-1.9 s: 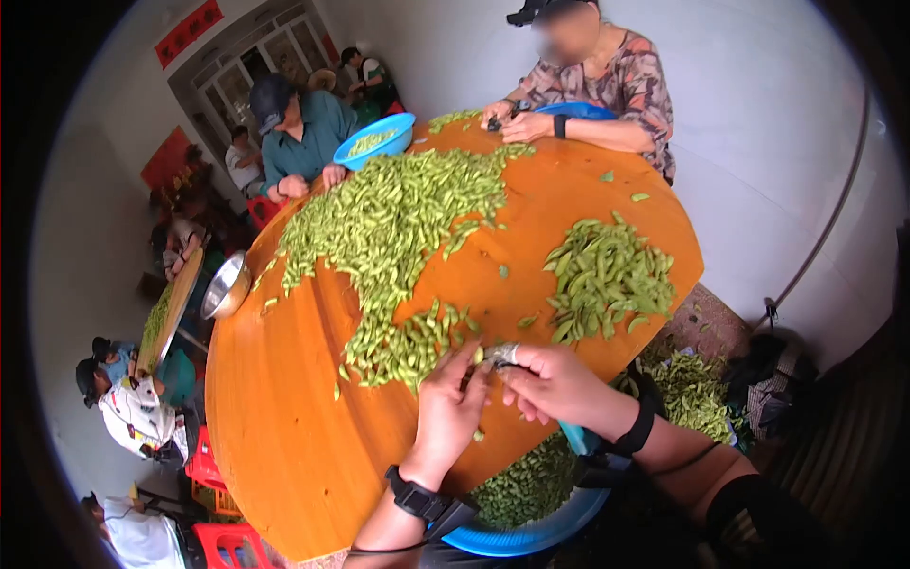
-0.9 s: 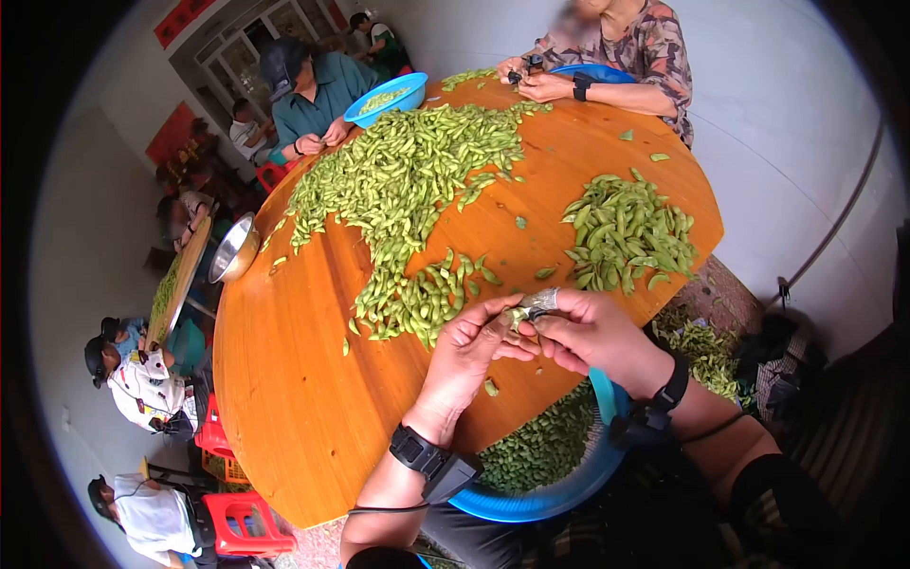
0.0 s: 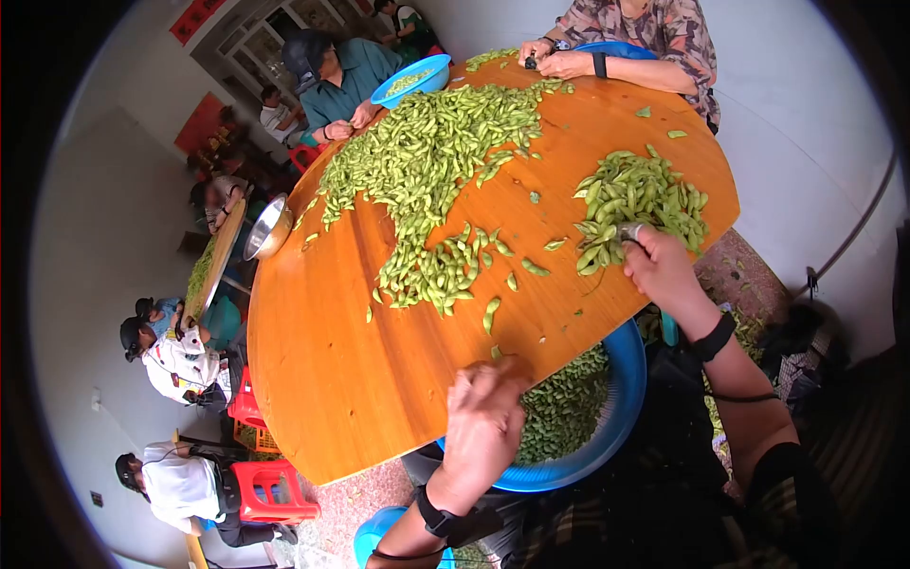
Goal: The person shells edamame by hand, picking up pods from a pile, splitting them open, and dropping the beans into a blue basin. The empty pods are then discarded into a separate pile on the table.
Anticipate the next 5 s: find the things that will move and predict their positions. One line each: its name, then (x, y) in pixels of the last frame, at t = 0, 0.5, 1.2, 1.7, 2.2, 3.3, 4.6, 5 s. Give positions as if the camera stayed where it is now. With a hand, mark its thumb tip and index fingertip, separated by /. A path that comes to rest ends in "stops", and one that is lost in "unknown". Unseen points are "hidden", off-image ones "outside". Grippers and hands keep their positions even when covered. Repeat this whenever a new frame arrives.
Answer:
small shelling tool with teal handle: (654, 284) (632, 318) (576, 335) (583, 333) (564, 336) (580, 326) (553, 331) (604, 289)
green edamame pod: (492, 307) (517, 306) (519, 296) (512, 295) (501, 299) (520, 310) (513, 309) (566, 263)
left hand: (509, 396)/(523, 381) (511, 316)/(507, 300) (526, 309)/(528, 284) (500, 291)/(517, 277) (511, 297)/(517, 284) (517, 306)/(518, 304) (513, 305)/(524, 290) (488, 331)/(494, 324)
right hand: (625, 246)/(617, 243) (598, 289)/(581, 283) (542, 310)/(533, 316) (539, 294)/(524, 298) (526, 310)/(511, 305) (533, 320)/(554, 321) (526, 319)/(536, 307) (571, 268)/(588, 262)

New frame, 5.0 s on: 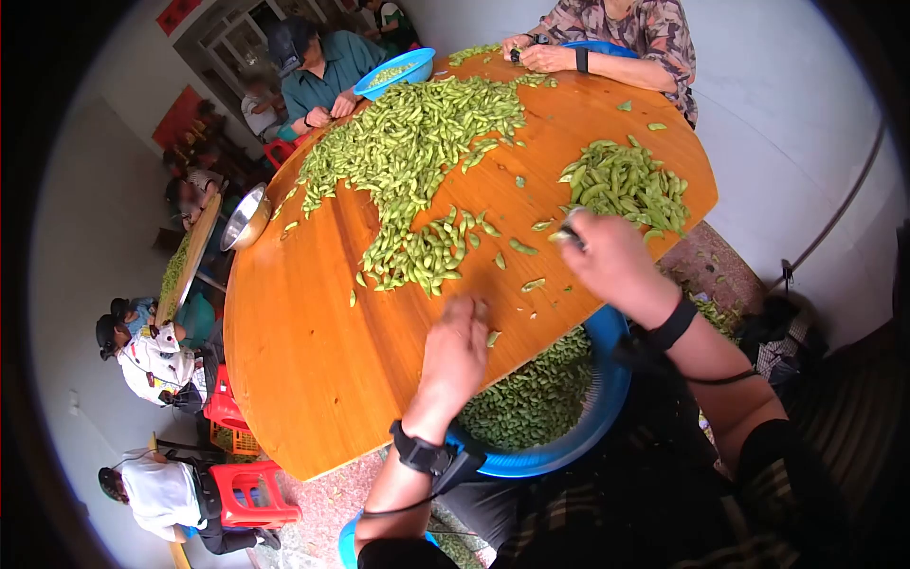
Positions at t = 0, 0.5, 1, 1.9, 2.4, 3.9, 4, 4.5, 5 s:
small shelling tool with teal handle: (594, 263) (638, 233) (641, 278) (586, 295) (642, 261) (586, 297) (586, 293) (585, 295) (632, 258)
green edamame pod: (500, 260) (500, 260) (530, 246) (528, 263) (599, 224) hidden hidden hidden hidden
green edamame pod: hidden hidden hidden (492, 222) (492, 222) (529, 252) (530, 251) (524, 254) (593, 213)
left hand: (481, 306)/(487, 299) (544, 377)/(542, 367) (530, 247)/(528, 237) (532, 275)/(535, 260) (488, 252)/(492, 234) (529, 270)/(528, 265) (528, 264)/(531, 259) (529, 259)/(527, 258) (488, 312)/(489, 304)
right hand: (563, 243)/(578, 237) (618, 218)/(624, 208) (609, 254)/(605, 260) (547, 272)/(538, 273) (609, 228)/(602, 227) (550, 270)/(539, 273) (551, 268)/(540, 272) (547, 269)/(538, 273) (605, 214)/(606, 225)

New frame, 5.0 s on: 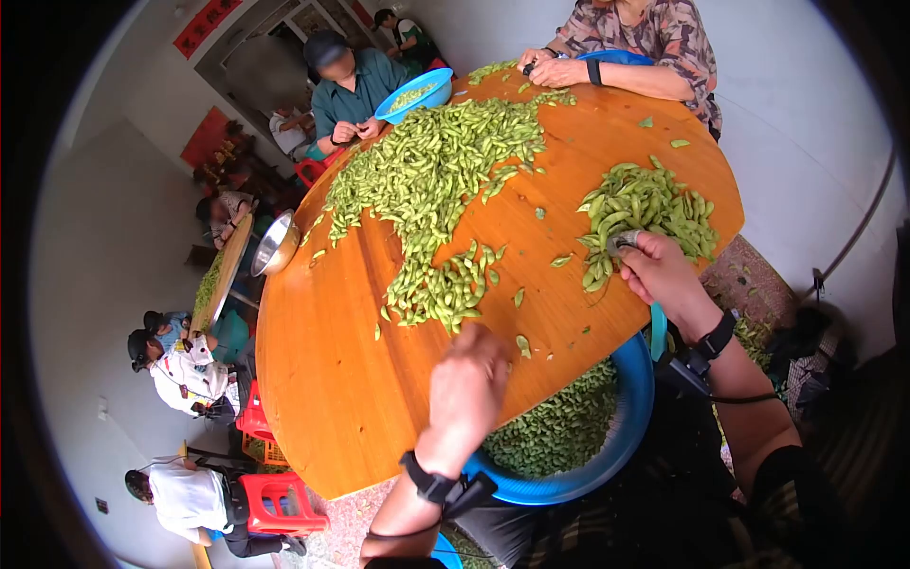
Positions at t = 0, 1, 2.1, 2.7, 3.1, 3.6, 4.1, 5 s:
small shelling tool with teal handle: (651, 296) (584, 339) (582, 353) (580, 340) (578, 339) (568, 351) (556, 346) (565, 302)
green edamame pod: hidden (523, 296) (527, 299) (512, 293) (508, 296) (509, 297) (497, 298) (514, 297)
left hand: (502, 355)/(503, 347) (529, 313)/(526, 296) (532, 313)/(533, 304) (493, 290)/(508, 278) (518, 295)/(523, 284) (504, 298)/(516, 281) (489, 290)/(509, 297) (511, 304)/(518, 290)
right hand: (623, 250)/(624, 262) (544, 313)/(540, 322) (541, 312)/(533, 315) (537, 298)/(526, 297) (529, 303)/(526, 303) (526, 305)/(517, 305) (517, 298)/(508, 301) (530, 291)/(527, 264)

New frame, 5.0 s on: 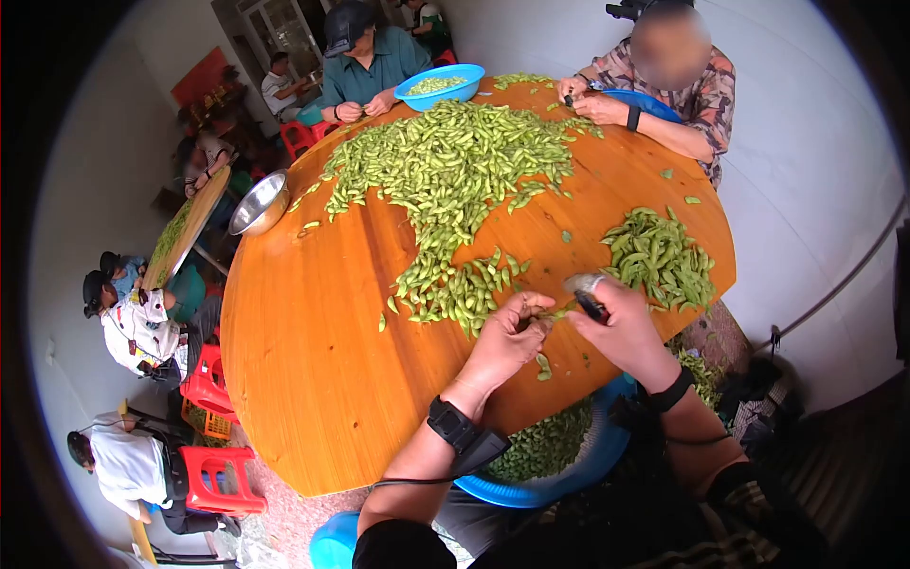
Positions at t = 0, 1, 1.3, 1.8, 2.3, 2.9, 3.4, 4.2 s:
small shelling tool with teal handle: (607, 327) (608, 350) (610, 350) (588, 346) (588, 350) (588, 345) (654, 297) (653, 353)
left hand: (548, 320)/(555, 308) (555, 324)/(559, 330) (541, 313)/(549, 318) (542, 325)/(549, 308) (545, 330)/(552, 308) (552, 327)/(555, 317) (531, 339)/(528, 336) (556, 311)/(556, 307)
right hand: (576, 312)/(577, 288) (570, 326)/(581, 330) (572, 326)/(582, 332) (558, 330)/(573, 325) (565, 340)/(572, 331) (562, 336)/(568, 334) (634, 279)/(640, 269) (624, 326)/(606, 319)

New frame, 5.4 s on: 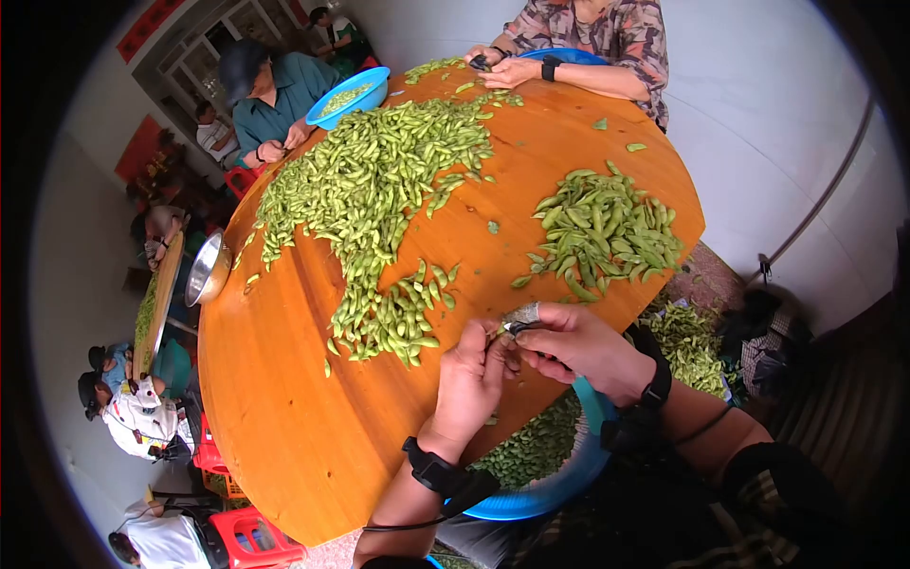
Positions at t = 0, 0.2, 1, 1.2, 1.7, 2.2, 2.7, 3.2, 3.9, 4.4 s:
small shelling tool with teal handle: (567, 368) (569, 368) (561, 383) (563, 376) (563, 378) (636, 320) (576, 368) (548, 366) (548, 363) (542, 369)
green edamame pod: (499, 331) (496, 330) (498, 344) (496, 338) (500, 336) (584, 288) hidden hidden hidden hidden
left hand: (505, 341)/(502, 332) (504, 336)/(507, 330) (502, 351)/(492, 332) (495, 344)/(497, 328) (500, 343)/(504, 324) (449, 377)/(462, 354) (475, 326)/(488, 319) (483, 346)/(484, 318) (491, 344)/(489, 309) (470, 340)/(475, 316)
right hand: (523, 340)/(517, 343) (523, 337)/(516, 340) (521, 356)/(507, 354) (522, 355)/(512, 355) (520, 353)/(511, 349) (602, 286)/(599, 296) (533, 349)/(516, 347) (504, 344)/(493, 346) (508, 341)/(493, 337) (501, 346)/(492, 346)

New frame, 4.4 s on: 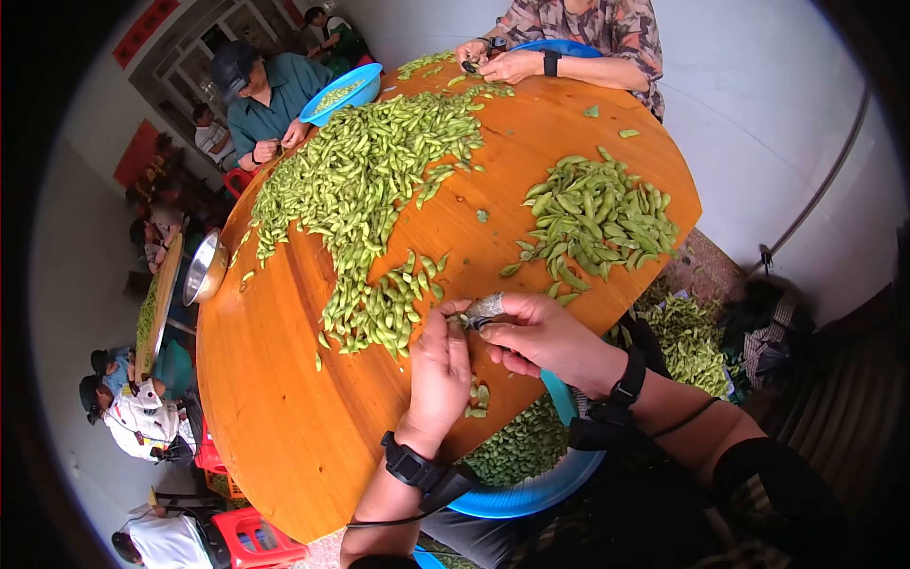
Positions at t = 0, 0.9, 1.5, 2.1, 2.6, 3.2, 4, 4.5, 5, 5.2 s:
small shelling tool with teal handle: (530, 358) (533, 356) (597, 311) (601, 315) (604, 308) (566, 342) (540, 357) (543, 349) (540, 340) (540, 351)
green edamame pod: (462, 320) (474, 320) (529, 258) stops
green edamame pod: hidden hidden hidden hidden hidden (489, 309) (477, 321) (469, 314) (473, 323) (473, 329)
left hand: (456, 329)/(461, 305) (466, 333)/(472, 312) (490, 405)/(487, 395) (528, 442)/(537, 439) (438, 274)/(425, 269) (488, 327)/(488, 305) (477, 336)/(480, 319) (467, 322)/(473, 301) (467, 329)/(466, 317) (461, 331)/(469, 320)
right hand: (487, 334)/(478, 335) (482, 336)/(485, 332) (563, 279)/(553, 277) (562, 279)/(556, 283) (580, 256)/(571, 258) (524, 320)/(512, 326) (498, 334)/(493, 337) (496, 325)/(483, 323) (489, 327)/(496, 316) (483, 336)/(494, 337)

